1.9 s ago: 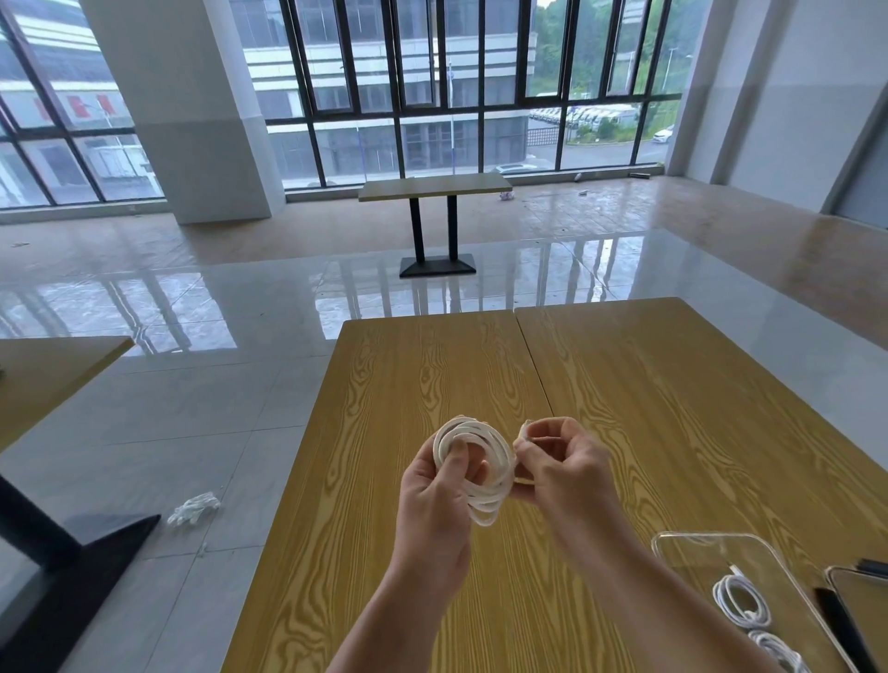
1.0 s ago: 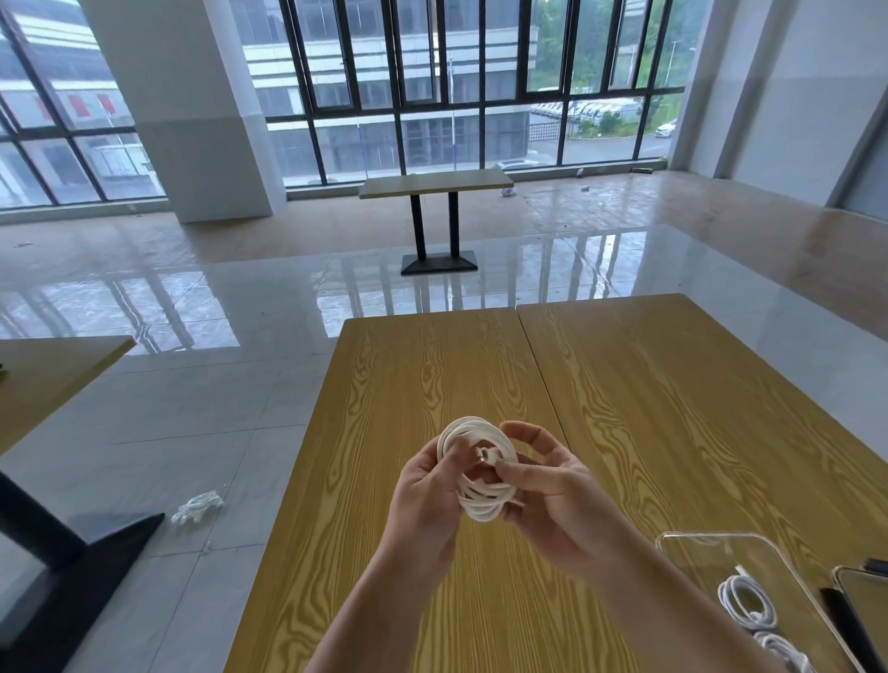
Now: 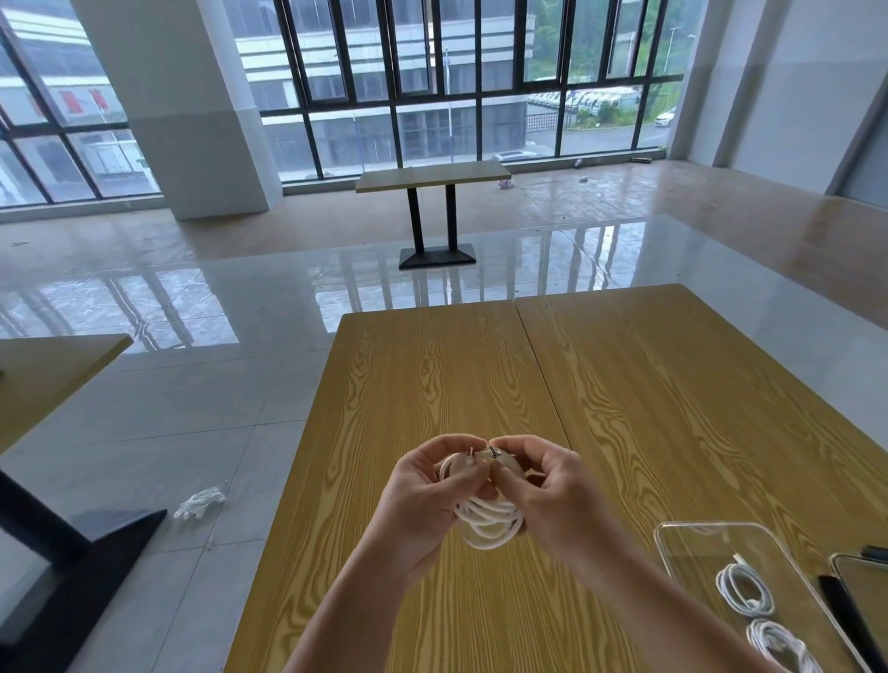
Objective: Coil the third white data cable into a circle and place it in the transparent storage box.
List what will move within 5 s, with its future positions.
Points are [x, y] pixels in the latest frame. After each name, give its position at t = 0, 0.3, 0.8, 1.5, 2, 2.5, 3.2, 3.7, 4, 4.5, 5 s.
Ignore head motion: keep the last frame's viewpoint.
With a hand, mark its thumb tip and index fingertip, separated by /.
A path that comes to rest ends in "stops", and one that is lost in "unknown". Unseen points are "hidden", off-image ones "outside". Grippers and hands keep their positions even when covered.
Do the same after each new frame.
coiled white data cable: [484, 500] [490, 497] [490, 503] [520, 509] [599, 527] [716, 582] [742, 627] [725, 625] [709, 628] stops
left hand: [497, 471]/[489, 452] [471, 448]/[480, 444] [467, 442]/[473, 436] [507, 484]/[510, 479] [575, 505]/[579, 500] [700, 560]/[699, 550] [736, 585]/[744, 596] [707, 583]/[711, 601] [692, 583]/[708, 603] [688, 579]/[688, 594] [690, 577]/[695, 597]
right hand: [488, 461]/[484, 449] [492, 468]/[487, 451] [492, 481]/[489, 467] [526, 484]/[527, 473] [616, 512]/[608, 495] [748, 585]/[738, 567] [764, 641]/[761, 615] [753, 637]/[761, 609] [734, 649]/[744, 624] [743, 642]/[743, 633] [754, 646]/[746, 636]

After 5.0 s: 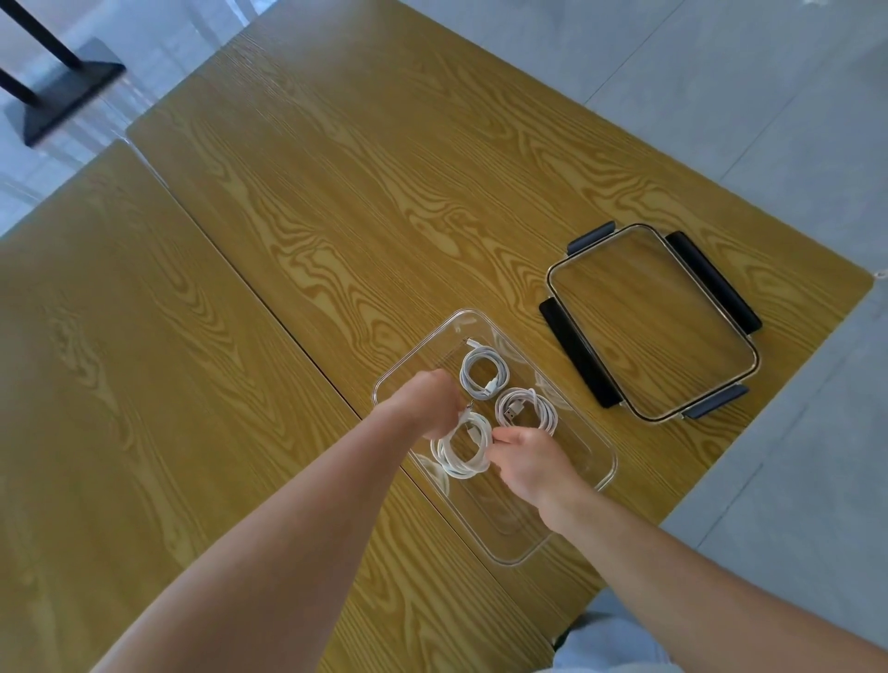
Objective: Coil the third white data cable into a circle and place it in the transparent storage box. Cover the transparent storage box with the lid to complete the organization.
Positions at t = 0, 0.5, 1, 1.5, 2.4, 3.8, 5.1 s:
clear lid with black latches: [652, 322] [652, 322] [652, 322] [652, 322] [647, 328] [578, 335] [489, 439]
left hand: [431, 407]/[443, 420] [465, 393]/[470, 397] [514, 283]/[528, 287] [558, 244]/[562, 250] [576, 246]/[577, 248] [469, 251]/[482, 258] [392, 348]/[400, 362]
right hand: [489, 449]/[491, 426] [515, 420]/[500, 417] [703, 346]/[640, 345] [779, 389]/[728, 389] [710, 403]/[723, 394] [687, 415]/[691, 409] [569, 526]/[579, 525]

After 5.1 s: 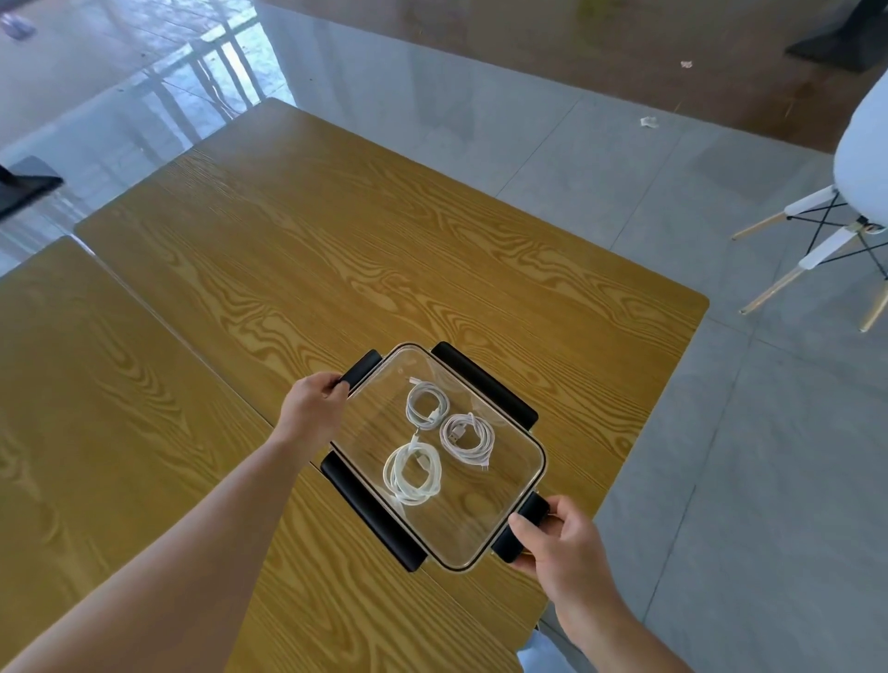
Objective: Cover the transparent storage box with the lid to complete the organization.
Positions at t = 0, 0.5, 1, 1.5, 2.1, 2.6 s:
left hand: [341, 385]/[350, 398] [344, 383]/[353, 383] [359, 379]/[371, 374] [361, 381]/[369, 373] [357, 470]/[325, 447] [385, 493]/[367, 471]
right hand: [512, 518]/[520, 517] [513, 525]/[517, 516] [515, 520]/[532, 525] [502, 506]/[509, 520] [496, 396]/[505, 370] [477, 401]/[477, 386]

